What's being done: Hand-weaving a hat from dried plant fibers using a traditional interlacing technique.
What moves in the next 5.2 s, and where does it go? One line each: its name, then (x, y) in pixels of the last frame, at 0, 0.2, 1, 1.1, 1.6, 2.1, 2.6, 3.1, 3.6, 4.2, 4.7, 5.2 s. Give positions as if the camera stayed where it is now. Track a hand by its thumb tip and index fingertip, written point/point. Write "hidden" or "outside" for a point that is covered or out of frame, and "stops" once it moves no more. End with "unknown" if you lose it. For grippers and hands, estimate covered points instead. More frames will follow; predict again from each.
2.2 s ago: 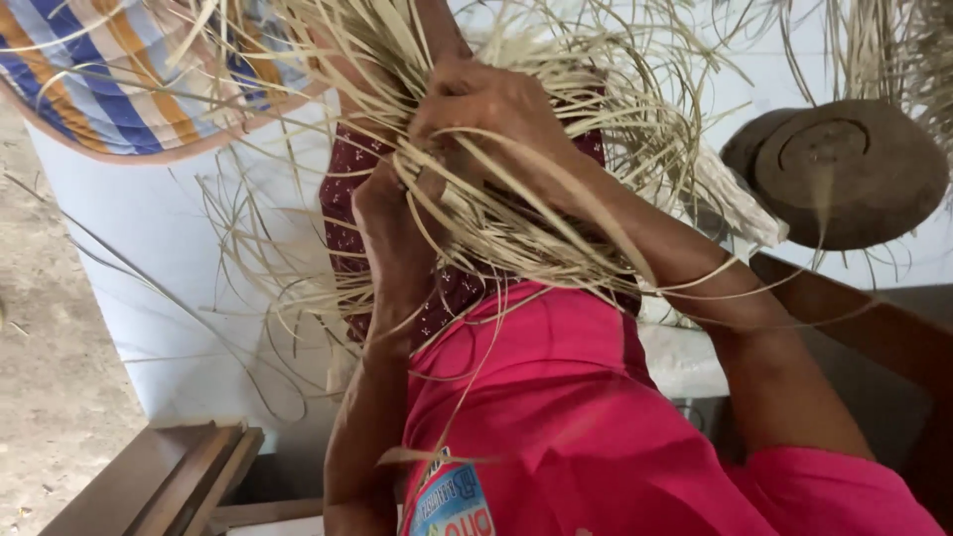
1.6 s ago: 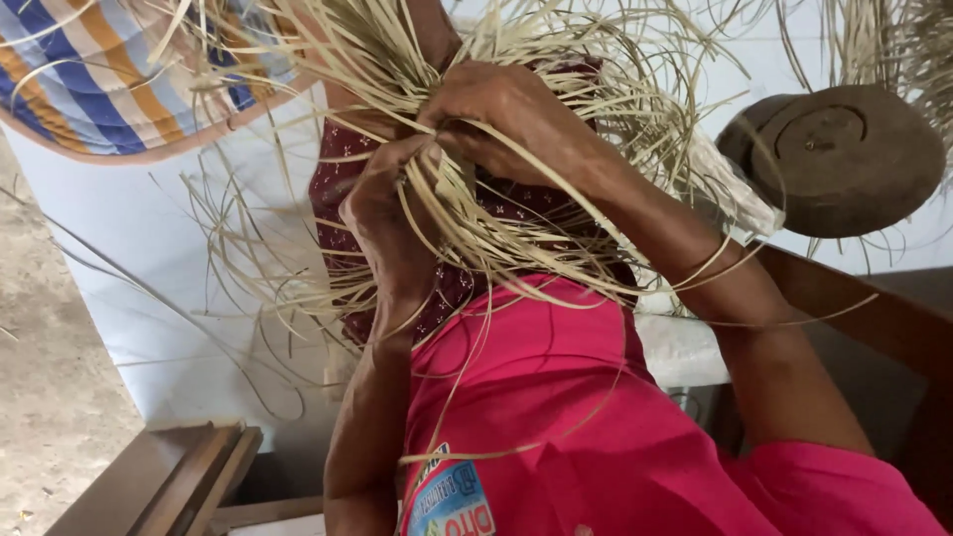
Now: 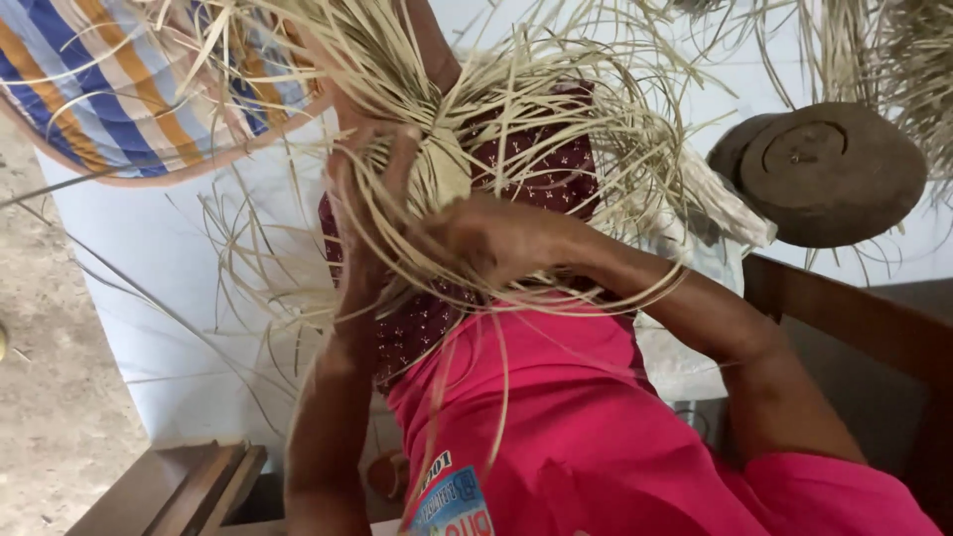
partly woven straw hat with loose fibers: (439, 167) (438, 183) (436, 159) (438, 167) (438, 162) (458, 158) (455, 159) (470, 170) (462, 159) (459, 168) (454, 170) (443, 167)
left hand: (390, 153)/(384, 142) (238, 109)/(257, 101) (394, 157)/(413, 195) (416, 145)/(414, 206) (435, 155)/(423, 139) (423, 146)/(432, 150) (437, 122)/(438, 104) (401, 125)/(452, 170) (453, 164)/(444, 166) (426, 182)/(425, 186) (420, 184)/(426, 197) (429, 185)/(434, 201)
right hand: (449, 272)/(419, 261) (560, 325)/(499, 290) (514, 174)/(465, 134) (478, 188)/(448, 159) (447, 153)/(433, 138) (250, 248)/(216, 207) (440, 206)/(475, 176) (465, 196)/(498, 157) (463, 193)/(488, 166) (458, 192)/(486, 168) (493, 159)/(524, 167) (446, 161)/(438, 173)

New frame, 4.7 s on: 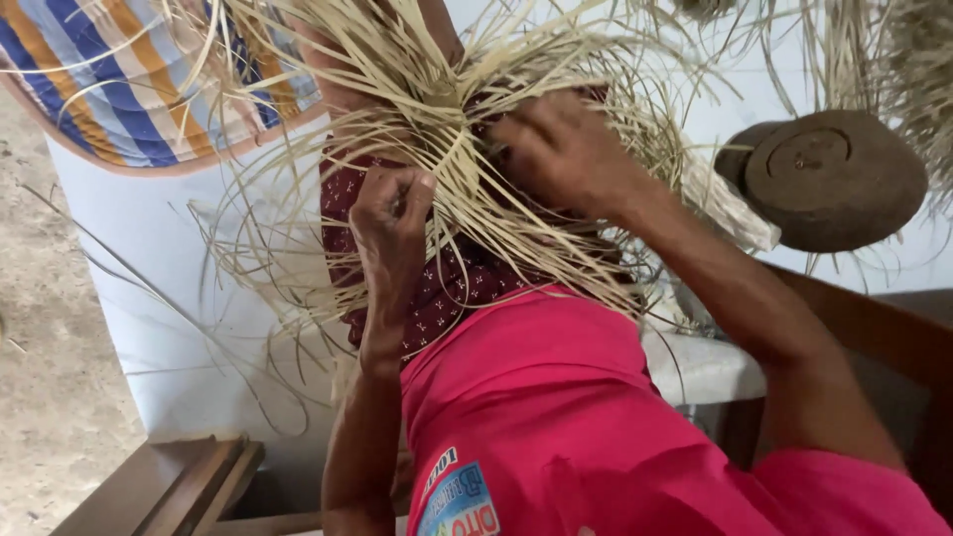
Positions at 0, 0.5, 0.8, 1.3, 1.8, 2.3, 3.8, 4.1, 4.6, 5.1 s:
left hand: (420, 174)/(425, 188) (428, 175)/(433, 192) (427, 176)/(434, 189) (417, 174)/(429, 179) (415, 174)/(418, 170) (425, 180)/(429, 180) (422, 184)/(429, 184) (418, 191)/(418, 176) (428, 177)/(424, 172) (434, 180)/(428, 176)
right hand: (495, 151)/(525, 162) (447, 151)/(438, 162) (445, 162)/(427, 158) (454, 187)/(453, 188) (451, 187)/(440, 177) (440, 174)/(428, 177) (442, 189)/(428, 156) (429, 167)/(420, 155) (445, 188)/(434, 160) (433, 180)/(422, 114)

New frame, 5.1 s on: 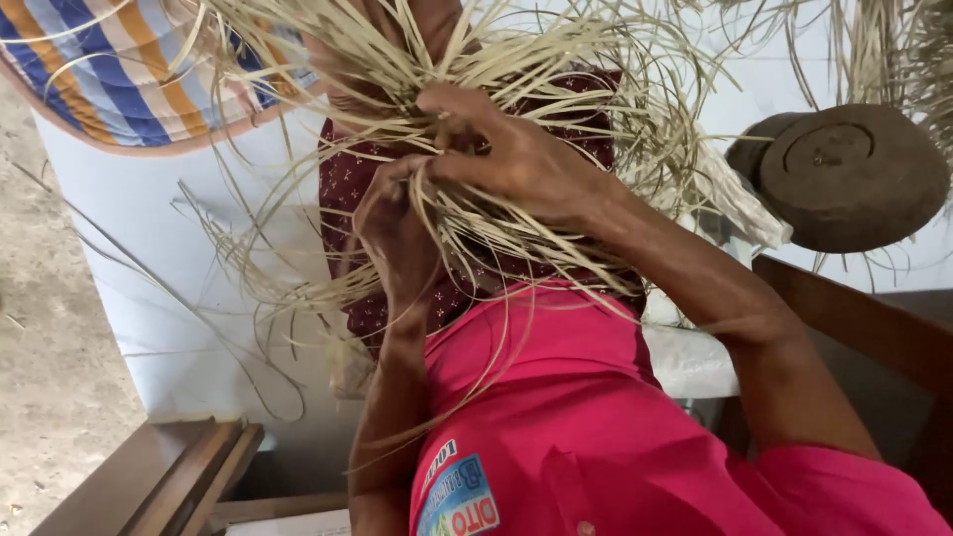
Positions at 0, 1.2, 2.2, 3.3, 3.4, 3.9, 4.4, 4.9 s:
left hand: (436, 170)/(429, 165) (434, 156)/(440, 154) (412, 160)/(419, 155) (434, 148)/(424, 167) (437, 147)/(425, 175) (430, 139)/(418, 142) outside/(73, 105) (430, 125)/(412, 162)
right hand: (434, 171)/(424, 100) (460, 167)/(458, 169) (453, 161)/(439, 160) (420, 146)/(428, 161) (420, 141)/(428, 159) (438, 229)/(419, 217) (512, 247)/(498, 261) (535, 277)/(511, 281)

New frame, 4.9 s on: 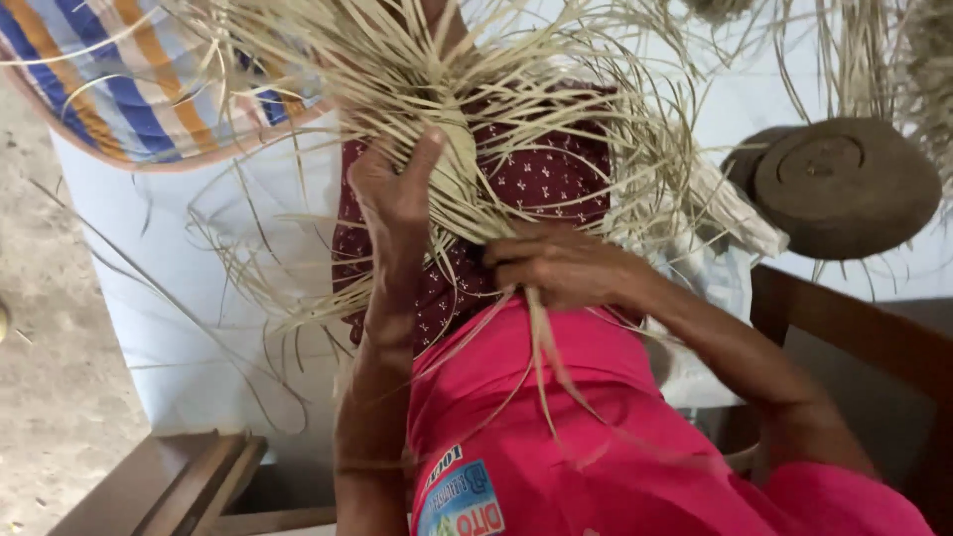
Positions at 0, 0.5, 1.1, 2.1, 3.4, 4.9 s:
partly woven straw hat with loose fibers: (451, 161) (462, 155) (459, 151) (476, 155) (461, 158) (456, 155)
left hand: (434, 134)/(415, 170) (447, 127)/(435, 147) (454, 137)/(454, 169) (461, 237)/(454, 168) (426, 173)/(423, 180) (437, 173)/(440, 188)
right hand: (533, 283)/(510, 288) (662, 244)/(661, 235) (478, 148)/(471, 142) (439, 217)/(470, 207) (460, 194)/(498, 145) (453, 187)/(447, 192)

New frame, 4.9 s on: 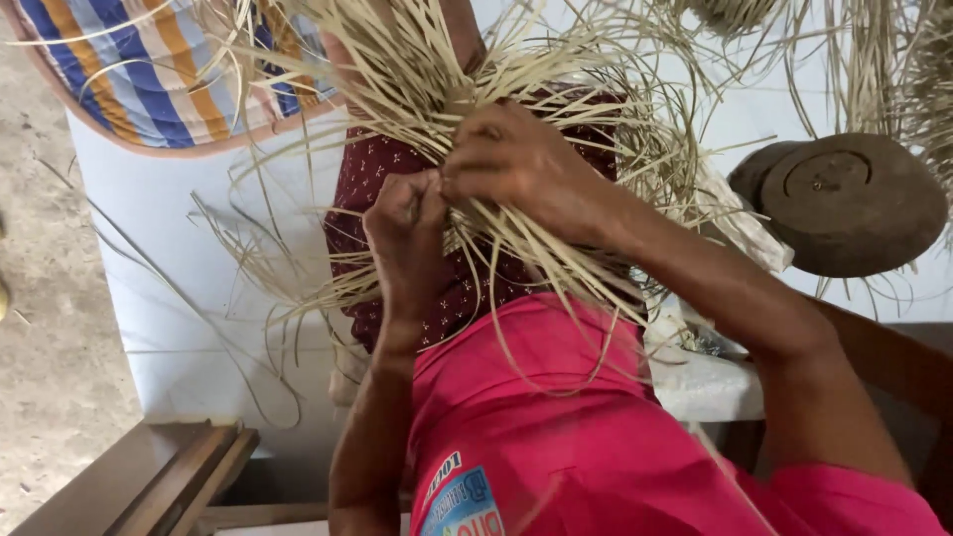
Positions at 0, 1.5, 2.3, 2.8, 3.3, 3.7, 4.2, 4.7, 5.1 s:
left hand: (443, 178)/(446, 193) (437, 174)/(422, 154) (444, 181)/(446, 176) (435, 186)/(433, 178) (449, 194)/(444, 189) (448, 183)/(454, 201) (439, 174)/(441, 174) (452, 185)/(446, 185) (443, 178)/(443, 195)
right hand: (459, 193)/(452, 198) (463, 189)/(457, 185) (452, 178)/(450, 171) (457, 197)/(455, 194) (449, 169)/(434, 151) (472, 199)/(454, 192) (464, 183)/(446, 153) (448, 151)/(443, 154) (473, 167)/(462, 153)

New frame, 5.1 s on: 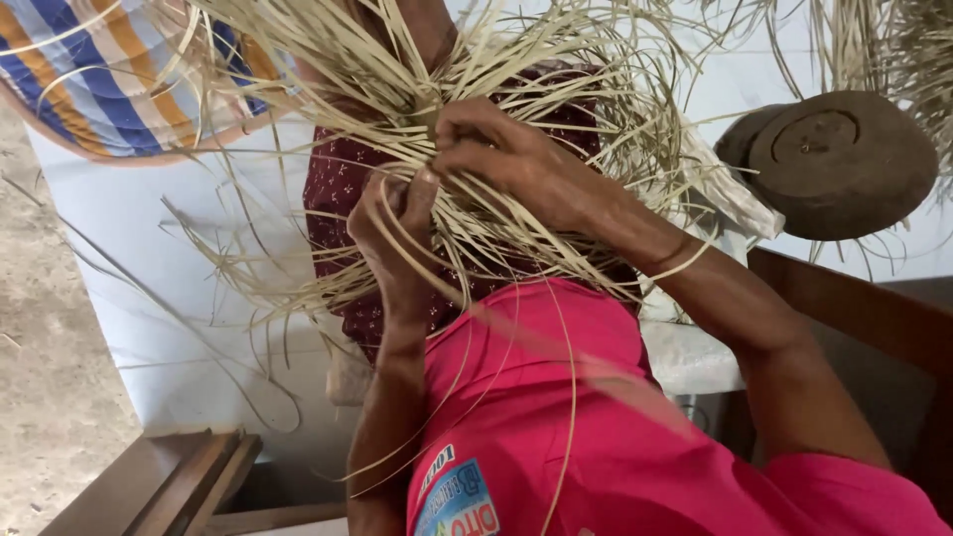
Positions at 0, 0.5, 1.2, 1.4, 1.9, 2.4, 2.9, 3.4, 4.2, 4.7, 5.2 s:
left hand: (422, 173)/(423, 190) (434, 161)/(429, 172) (441, 167)/(429, 143) (426, 165)/(429, 157) (422, 165)/(425, 163) (428, 183)/(428, 188) (428, 164)/(425, 162) (417, 169)/(426, 178) (408, 174)/(421, 204) (369, 200)/(382, 218) (366, 207)/(376, 220)
right hand: (449, 160)/(438, 146) (458, 181)/(439, 155) (448, 162)/(423, 140) (405, 137)/(419, 133) (447, 165)/(437, 167) (449, 172)/(438, 168) (458, 150)/(427, 133) (456, 167)/(433, 156) (459, 169)/(450, 181) (455, 155)/(454, 152) (461, 159)/(443, 163)

